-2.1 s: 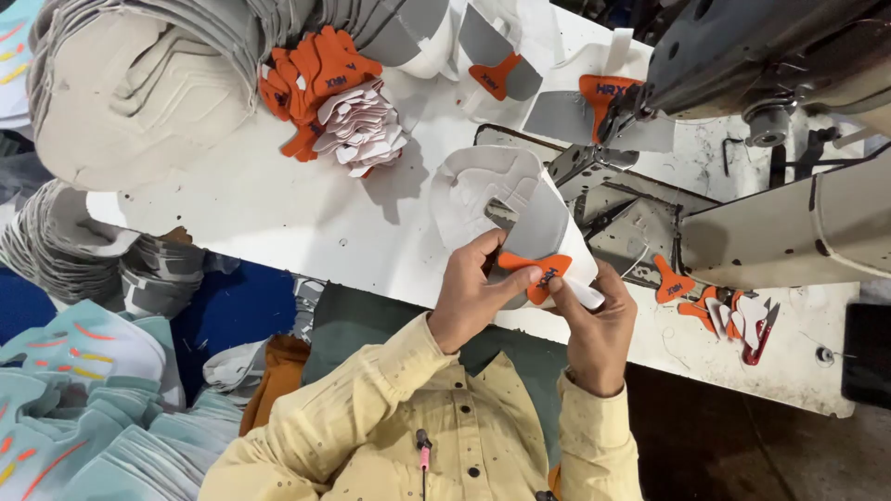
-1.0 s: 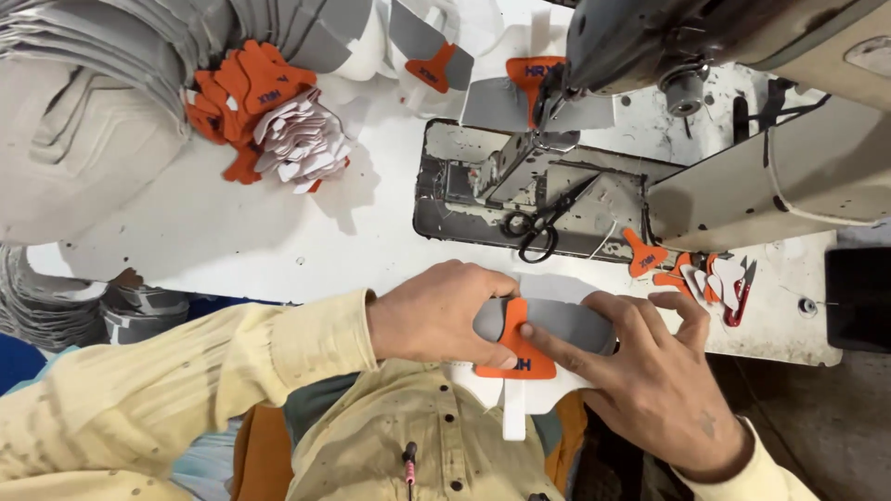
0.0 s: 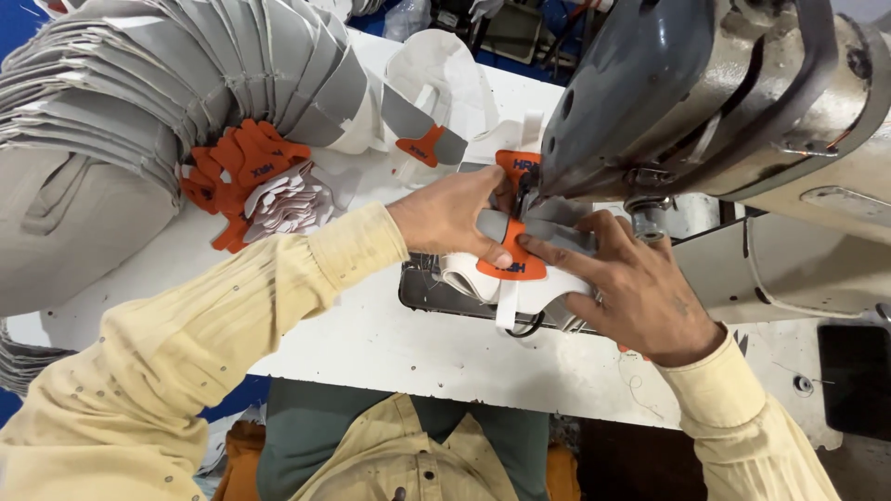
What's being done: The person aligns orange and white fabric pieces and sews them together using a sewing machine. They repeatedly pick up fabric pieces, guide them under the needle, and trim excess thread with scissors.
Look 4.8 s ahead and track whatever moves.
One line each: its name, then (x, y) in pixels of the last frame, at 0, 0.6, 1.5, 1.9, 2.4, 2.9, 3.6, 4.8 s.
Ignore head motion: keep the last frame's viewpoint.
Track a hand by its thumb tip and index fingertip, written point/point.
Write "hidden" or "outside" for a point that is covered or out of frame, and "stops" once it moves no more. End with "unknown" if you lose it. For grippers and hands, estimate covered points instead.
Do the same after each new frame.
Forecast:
grey and white shoe upper: (529, 257) (534, 245) (524, 238) (513, 225) (495, 225) (490, 234) (499, 243) (501, 271)
orange HRX patch: (512, 256) (513, 246) (513, 213) (507, 199) (500, 193) (498, 198) (491, 242) (478, 264)
black scissors: (526, 320) (526, 320) (526, 320) (526, 320) (526, 320) (526, 320) (526, 320) (596, 369)
left hand: (507, 267)/(504, 197) (498, 248)/(493, 188) (505, 201)/(569, 149) (508, 186)/(567, 155) (489, 202)/(496, 151) (487, 201)/(494, 149) (498, 253)/(466, 223) (430, 250)/(390, 224)
right hand: (576, 298)/(530, 241) (576, 297)/(548, 258) (539, 294)/(536, 231) (523, 286)/(527, 224) (581, 261)/(546, 218) (576, 266)/(545, 219) (569, 182)/(566, 158) (590, 331)/(617, 319)

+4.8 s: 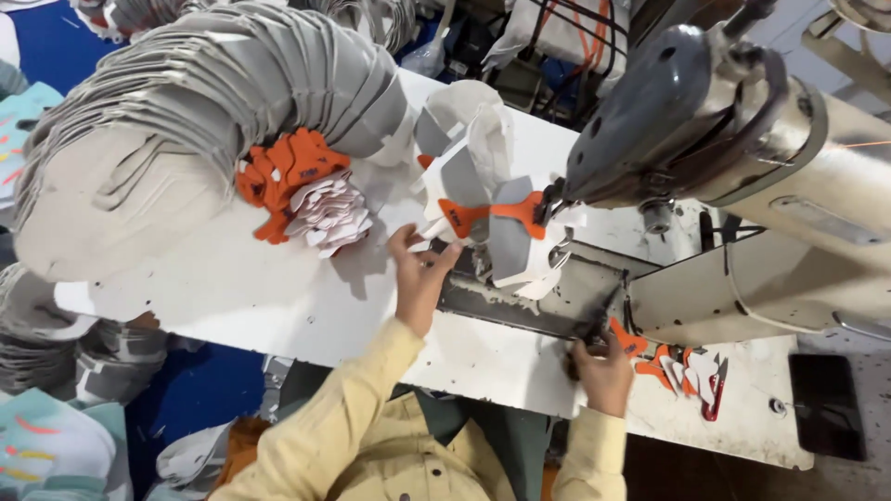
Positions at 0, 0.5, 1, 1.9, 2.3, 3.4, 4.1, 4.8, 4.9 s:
grey shoe upper with orange patch: (464, 192) (462, 205) (456, 202) (473, 173) (407, 127) hidden hidden hidden hidden
black scissors: (596, 331) (469, 366) (468, 304) (476, 373) (473, 314) hidden (574, 338) stops
left hand: (453, 247)/(417, 226) (430, 216)/(422, 207) (423, 222)/(415, 214) (431, 164)/(426, 154) (357, 162)/(353, 160) (519, 222)/(522, 220) (520, 213)/(525, 210) (479, 209)/(479, 182) (472, 224)/(474, 216)
right hand: (579, 341)/(602, 332) (469, 390)/(457, 384) (451, 322)/(459, 326) (469, 404)/(463, 395) (460, 347)/(458, 334) (541, 287)/(554, 263) (536, 281)/(535, 253) (548, 270)/(543, 244) (542, 274)/(551, 239)

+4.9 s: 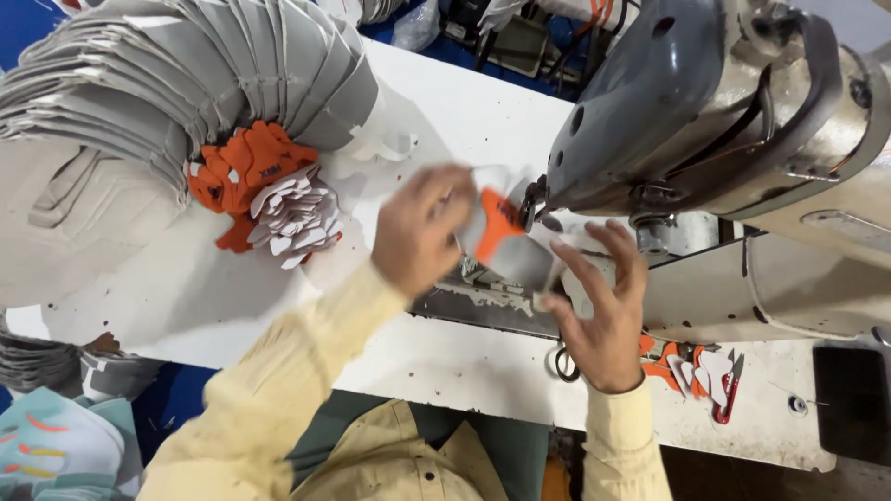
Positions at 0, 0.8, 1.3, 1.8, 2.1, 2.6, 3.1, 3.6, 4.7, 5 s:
grey and white shoe upper: (508, 244) (514, 246) (531, 223) (536, 209) (537, 191) (510, 216) stops
orange HRX patch: (497, 223) (514, 241) (526, 228) (529, 202) (537, 190) (529, 209) stops
grey and white shoe upper: hidden hidden hidden hidden hidden (82, 219) (40, 344) (455, 327) stops
left hand: (463, 220)/(463, 213) (501, 299)/(511, 254) (514, 286)/(525, 247) (494, 236)/(501, 226) (503, 235)/(508, 225) (233, 221)/(157, 218) outside (497, 370)/(485, 335) (490, 388)/(471, 384) (486, 382)/(472, 381)
right hand: (544, 284)/(556, 243) (576, 252)/(556, 230) (574, 226)/(566, 212) (601, 280)/(588, 258) (844, 358)/(885, 346) (599, 264)/(610, 231) (555, 360)/(553, 345) (525, 406)/(533, 367) (525, 383)/(526, 363) (525, 377)/(518, 357)

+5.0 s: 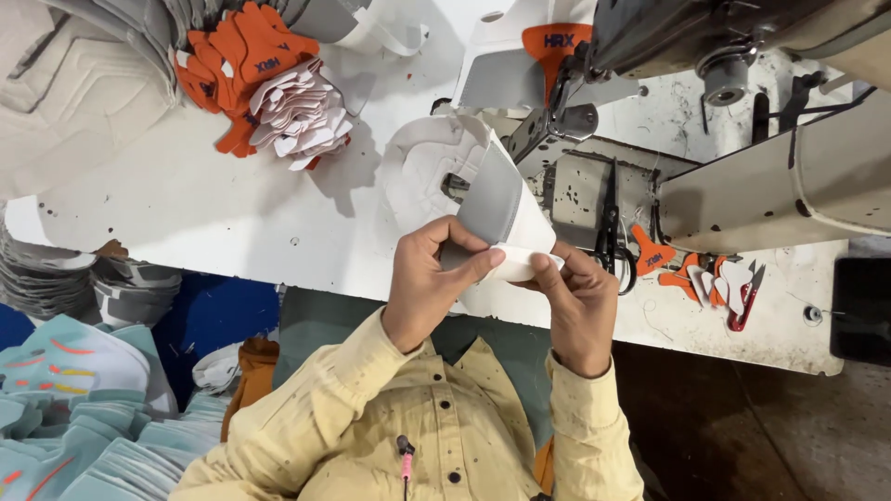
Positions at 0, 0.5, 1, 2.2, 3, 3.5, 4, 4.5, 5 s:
grey and white shoe upper: (464, 192) (463, 195) (450, 200) (463, 178) (455, 178) (440, 195) (460, 237) (553, 269) (558, 141)
orange HRX patch: hidden hidden hidden (494, 232) (489, 232) (494, 245) (482, 280) (526, 275) (539, 149)
left hand: (499, 255)/(483, 258) (496, 249)/(463, 249) (215, 44)/(219, 33) (495, 237)/(475, 214) (489, 235)/(472, 211) (479, 289)/(455, 220) (481, 290)/(476, 246) (516, 288)/(522, 221) (536, 151)/(525, 72)
right hand: (537, 257)/(530, 241) (516, 256)/(525, 246) (517, 254)/(525, 244) (520, 240)/(524, 223) (516, 243)/(519, 226) (505, 250)/(513, 229) (556, 295)/(561, 255) (587, 317)/(546, 250) (600, 192)/(564, 116)

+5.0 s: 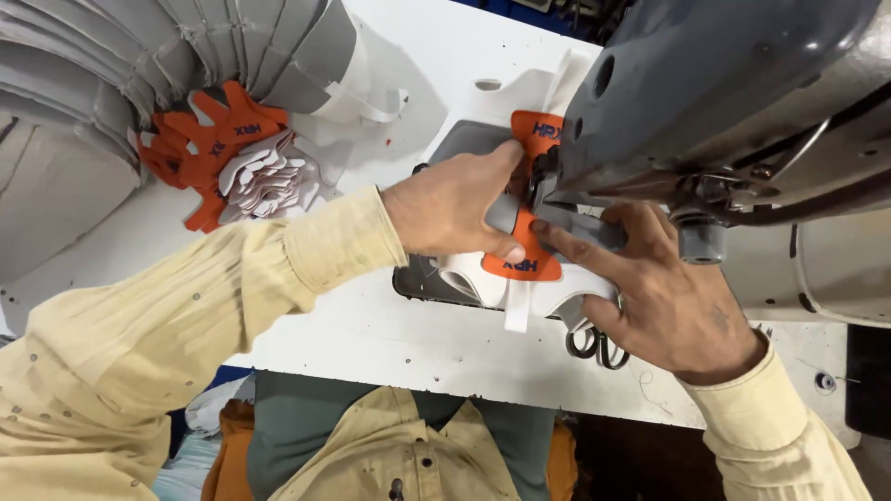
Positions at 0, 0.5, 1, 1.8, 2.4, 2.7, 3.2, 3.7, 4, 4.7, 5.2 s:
grey and white shoe upper: (504, 139) (504, 139) (504, 139) (504, 139) (504, 139) (504, 139) (504, 139) (504, 139) (428, 160) hidden hidden
orange HRX patch: (537, 135) (537, 135) (537, 135) (537, 135) (537, 135) (537, 135) (537, 135) (537, 135) (411, 176) hidden hidden
black scissors: (596, 341) (596, 341) (596, 341) (596, 341) (596, 341) (596, 341) (596, 341) (595, 316) (548, 404) (448, 277) (470, 313)
grey and white shoe upper: (540, 257) (540, 238) (535, 231) (508, 210) (493, 206) (507, 226) (517, 205) (508, 204) (508, 204) (508, 204) (513, 224)
orange HRX patch: (523, 253) (520, 239) (518, 218) (517, 179) (507, 183) (503, 223) (515, 198) stops
left hand: (520, 257)/(507, 173) (496, 242)/(504, 170) (511, 205)/(532, 148) (500, 191)/(517, 144) (491, 201)/(494, 146) (498, 259)/(487, 205) (524, 229)/(514, 193) (475, 256)/(450, 218) (402, 207)/(387, 189) (468, 204)/(463, 142) (518, 208)/(526, 191)
right hand: (590, 300)/(547, 226) (590, 302)/(564, 251) (559, 308)/(544, 249) (580, 267)/(553, 213) (593, 252)/(561, 207) (598, 210)/(594, 193) (612, 154)/(589, 133) (585, 349)/(612, 317) (530, 434)/(536, 394) (457, 334)/(471, 295) (529, 300)/(526, 267)

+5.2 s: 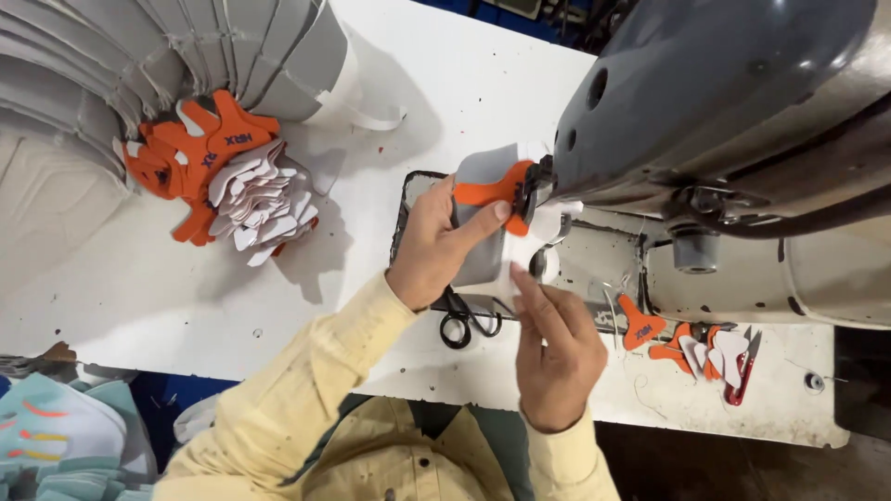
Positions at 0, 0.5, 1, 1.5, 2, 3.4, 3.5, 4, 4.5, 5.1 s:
black scissors: (464, 315) (464, 315) (464, 315) (464, 315) (464, 315) (447, 318) (451, 317) (623, 292) (623, 333) (623, 333)
grey and white shoe upper: (504, 223) (513, 245) (513, 251) (513, 242) (517, 242) (512, 174) (507, 168) stops
orange HRX patch: (501, 193) (490, 193) (492, 196) (490, 224) (515, 238) (521, 168) (525, 162) stops
grey and white shoe upper: hidden hidden hidden hidden hidden outside outside outside (440, 401) (467, 382)
left hand: (509, 206)/(518, 188) (449, 226)/(456, 215) (462, 208)/(463, 149) (458, 264)/(485, 220) (508, 308)/(517, 252) (483, 216)/(495, 199) (469, 234)/(485, 198) outside (499, 377)/(475, 321) (491, 387)/(472, 352)
right hand: (521, 299)/(518, 266) (587, 279)/(553, 230) (588, 272)/(556, 226) (561, 272)/(547, 237) (586, 224)/(566, 202) (470, 363)/(480, 309) (470, 340)/(475, 294) (612, 317)/(632, 295) (510, 370)/(537, 336) (532, 353)/(527, 328)

